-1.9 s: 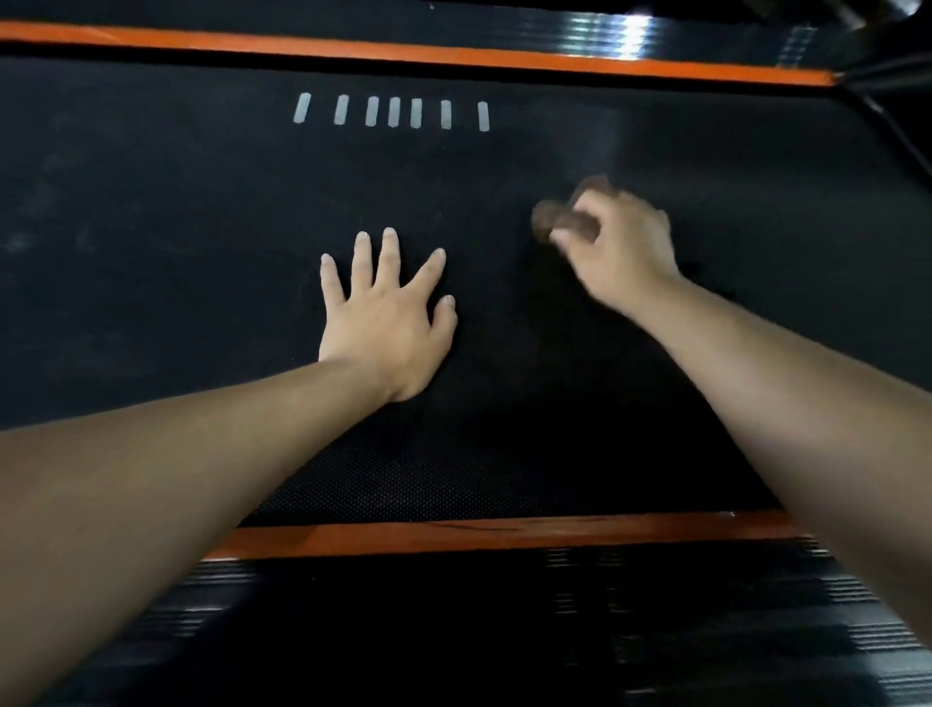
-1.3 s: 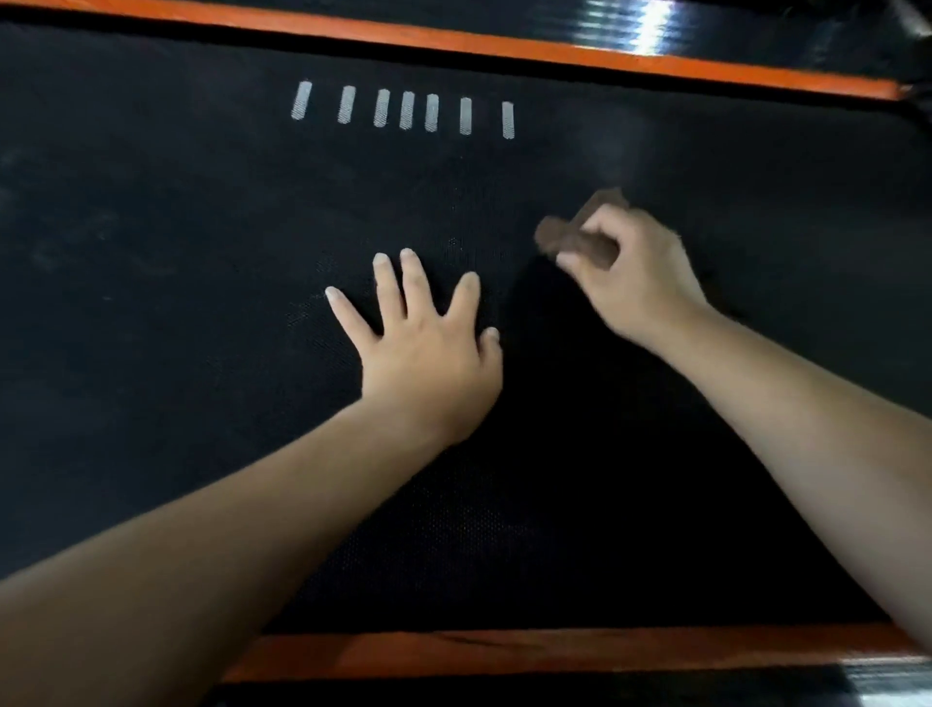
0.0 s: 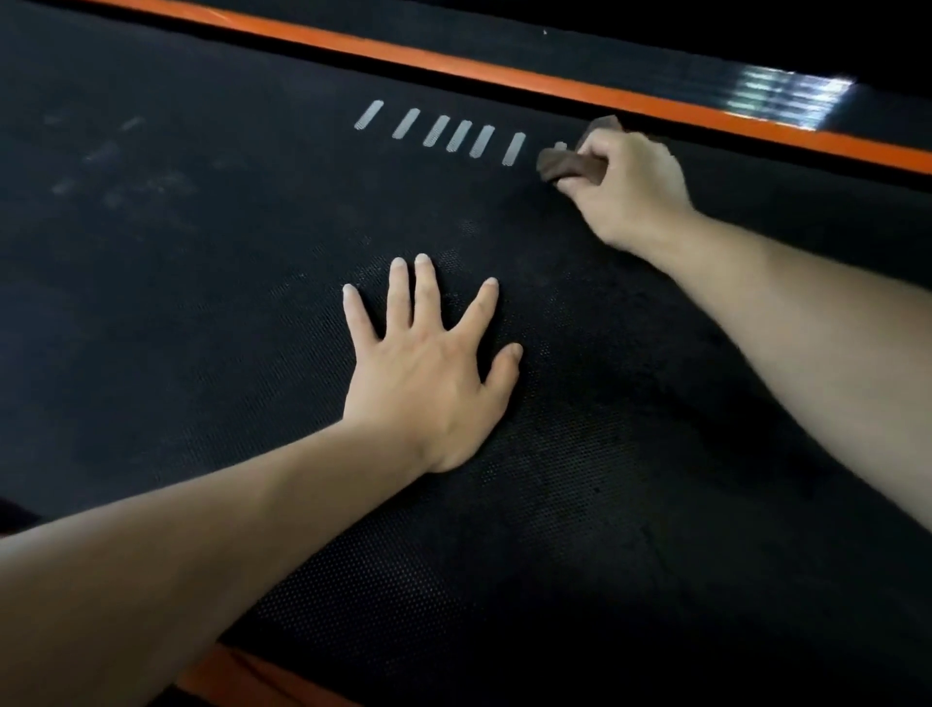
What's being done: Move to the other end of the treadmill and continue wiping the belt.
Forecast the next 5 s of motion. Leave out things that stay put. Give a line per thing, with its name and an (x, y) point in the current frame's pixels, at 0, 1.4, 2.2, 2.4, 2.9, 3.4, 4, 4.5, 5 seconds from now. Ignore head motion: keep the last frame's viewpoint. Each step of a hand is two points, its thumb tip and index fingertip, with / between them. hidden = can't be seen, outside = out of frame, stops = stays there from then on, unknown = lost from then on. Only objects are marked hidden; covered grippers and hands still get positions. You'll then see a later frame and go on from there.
brown cleaning cloth: (580, 159) (709, 229) (676, 331) (650, 433) (707, 396) (660, 551) (739, 445) (775, 303) (750, 286)
left hand: (513, 340)/(490, 272) (553, 394)/(521, 315) (545, 389)/(517, 318) (538, 391)/(515, 322) (493, 433)/(492, 357) (490, 430)/(486, 362) (584, 427)/(572, 352) (580, 414)/(571, 349) (641, 315)/(637, 279)
right hand: (558, 176)/(577, 172) (678, 241)/(701, 238) (651, 341)/(673, 336) (624, 461)/(644, 449) (662, 413)/(684, 411) (642, 594)/(662, 572) (714, 474)/(727, 454) (743, 312)/(763, 304) (724, 304)/(736, 299)

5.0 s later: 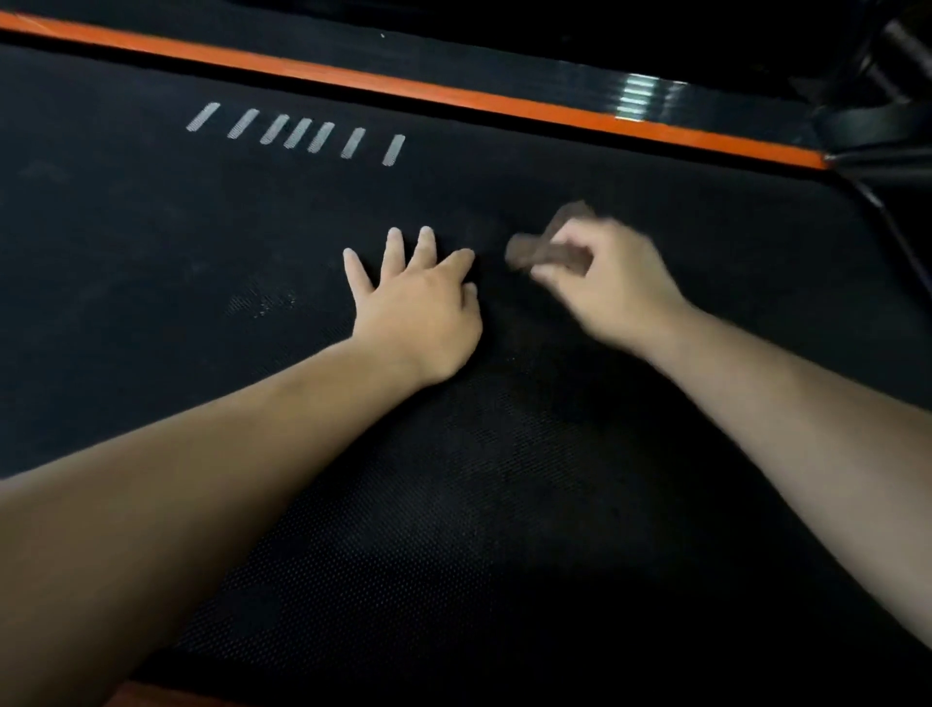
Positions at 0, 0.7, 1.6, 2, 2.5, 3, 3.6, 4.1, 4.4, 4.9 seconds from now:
brown cleaning cloth: (553, 248) (596, 152) (603, 171) (620, 220) (635, 247) (665, 306) (670, 585) (754, 379) (729, 385) (757, 239)
left hand: (464, 283)/(466, 253) (510, 293)/(493, 241) (512, 293)/(495, 243) (511, 293)/(493, 244) (510, 294)/(493, 247) (503, 309)/(487, 269) (516, 383)/(505, 324) (568, 365)/(544, 314) (584, 342)/(546, 317) (619, 346)/(588, 287)
right hand: (535, 266)/(547, 261) (579, 154)/(594, 157) (587, 188)/(603, 186) (599, 245)/(615, 244) (610, 266)/(626, 264) (627, 317)/(645, 314) (650, 650)/(657, 630) (716, 394)/(730, 388) (698, 412)/(725, 411) (725, 254)/(744, 255)

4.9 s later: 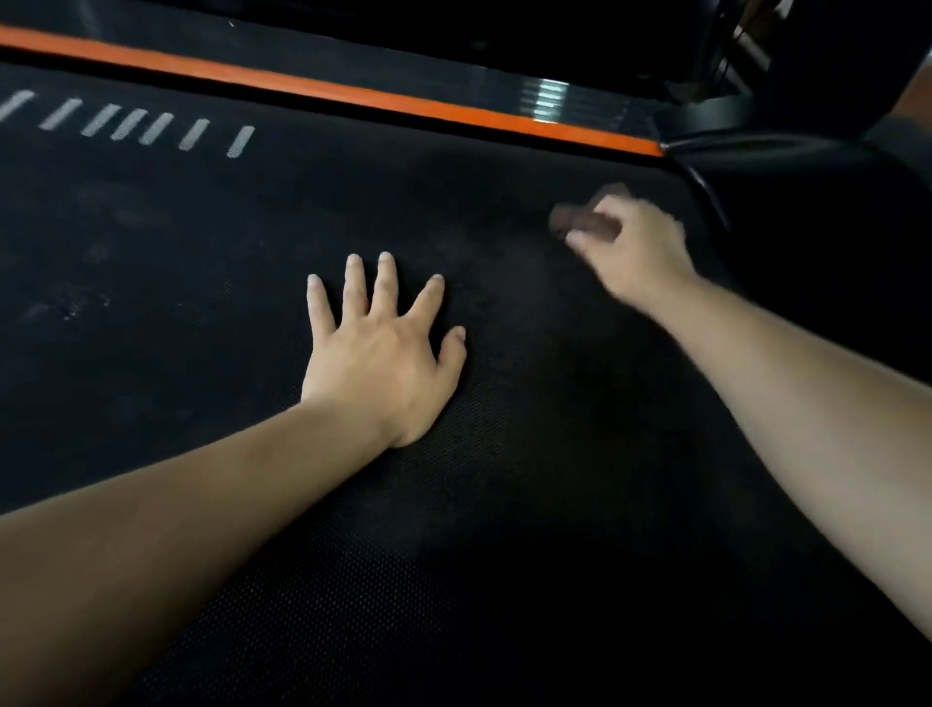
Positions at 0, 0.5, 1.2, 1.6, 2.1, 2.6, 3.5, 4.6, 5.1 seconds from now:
brown cleaning cloth: (590, 217) (577, 157) (625, 149) (660, 156) (606, 194) (606, 220) (680, 260) (646, 372) (737, 382)
right hand: (564, 233)/(582, 233) (561, 161)/(578, 164) (618, 147)/(631, 153) (649, 162)/(669, 163) (593, 202)/(608, 204) (592, 231)/(612, 231) (661, 270)/(684, 274) (622, 384)/(646, 388) (710, 388)/(737, 401)

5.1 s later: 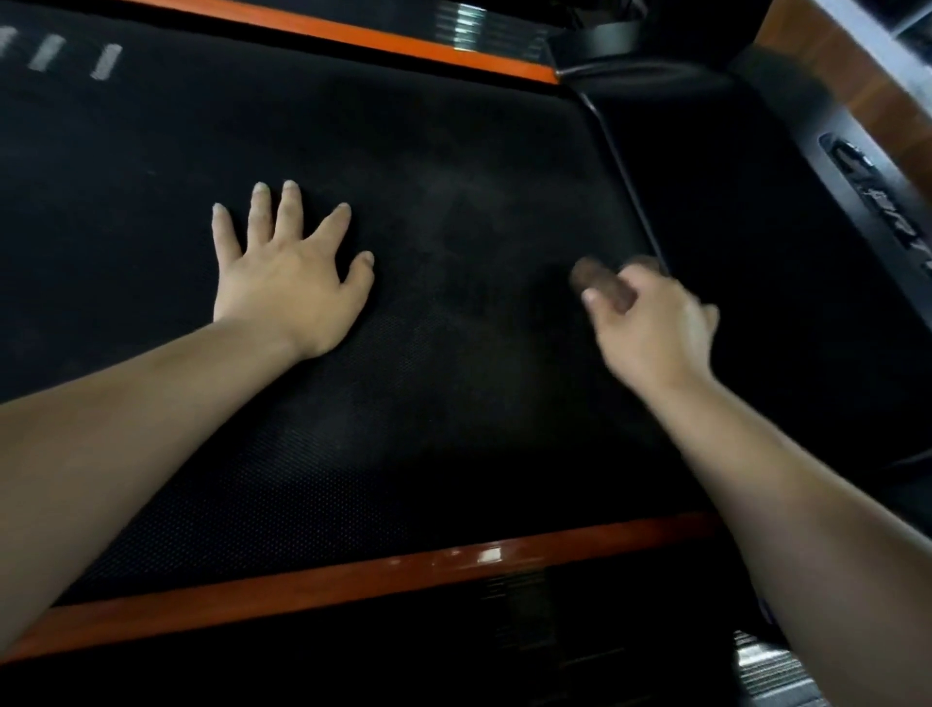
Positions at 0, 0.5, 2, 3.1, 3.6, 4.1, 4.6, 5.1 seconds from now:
brown cleaning cloth: (612, 284) (615, 328) (418, 468) outside outside outside hidden hidden
left hand: (367, 254)/(337, 206) (374, 349)/(358, 286) outside outside outside outside unknown
right hand: (591, 291)/(613, 302) (594, 331)/(617, 344) (402, 473)/(419, 488) outside outside unknown

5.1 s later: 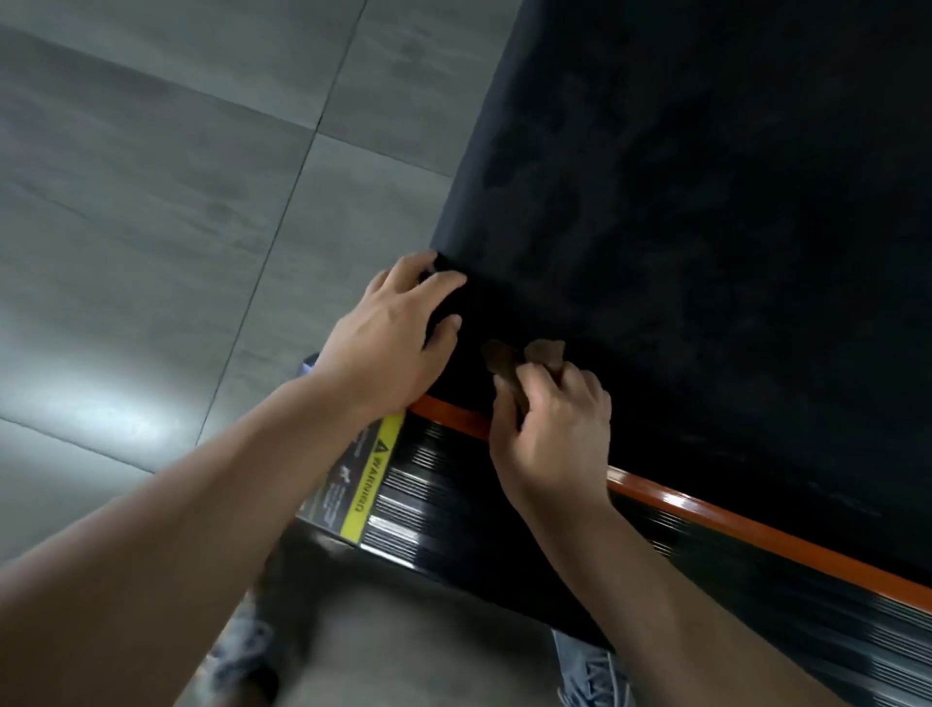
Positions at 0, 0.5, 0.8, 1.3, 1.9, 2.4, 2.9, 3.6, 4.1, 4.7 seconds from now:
brown cleaning cloth: (520, 363) (419, 312) (305, 190) outside outside outside outside outside outside outside
left hand: (454, 315)/(460, 273) (241, 255)/(261, 251) (101, 185)/(138, 198) outside outside outside outside outside outside outside
right hand: (510, 381)/(513, 394) (410, 322)/(423, 327) (283, 202)/(307, 216) outside outside outside outside outside outside outside

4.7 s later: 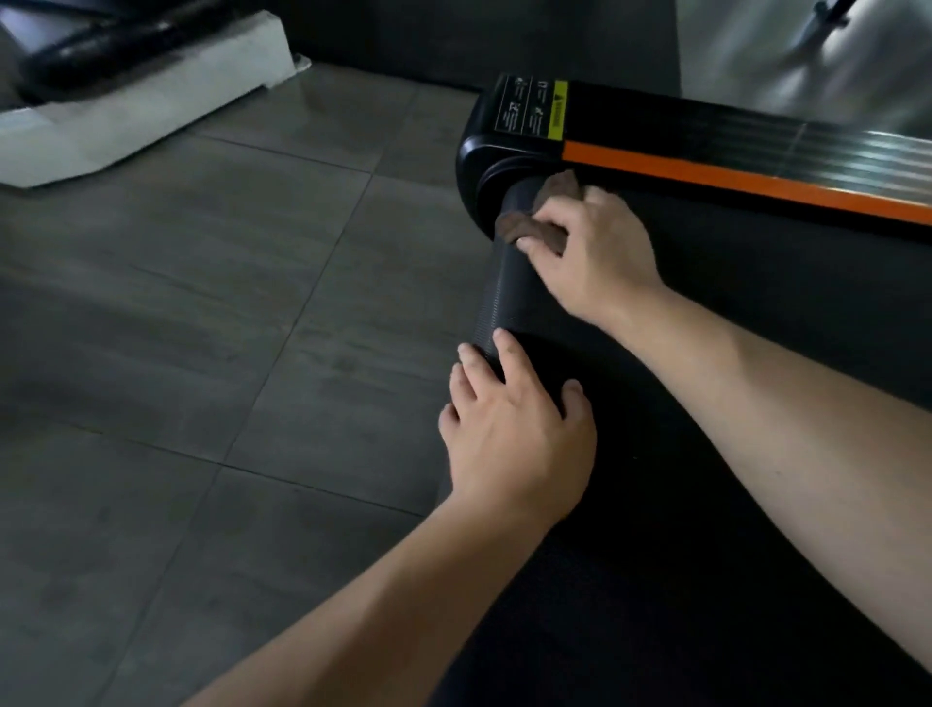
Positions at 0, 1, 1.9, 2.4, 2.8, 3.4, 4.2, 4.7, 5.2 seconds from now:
brown cleaning cloth: (536, 222) (578, 197) (585, 259) (574, 315) (545, 356) (545, 491) (579, 682) (614, 629) outside
left hand: (568, 379)/(496, 321) (574, 377)/(498, 327) (573, 522)/(489, 430) (568, 520)/(477, 437) (571, 608)/(458, 505) (507, 617)/(452, 527) (520, 564)/(453, 516) (506, 545)/(462, 511) (506, 519)/(459, 495)
right hand: (524, 236)/(540, 227) (562, 221)/(575, 215) (569, 268)/(590, 254) (562, 328)/(579, 304) (533, 370)/(559, 328) (543, 524)/(552, 473) outside/(565, 666) (587, 679)/(589, 626) outside

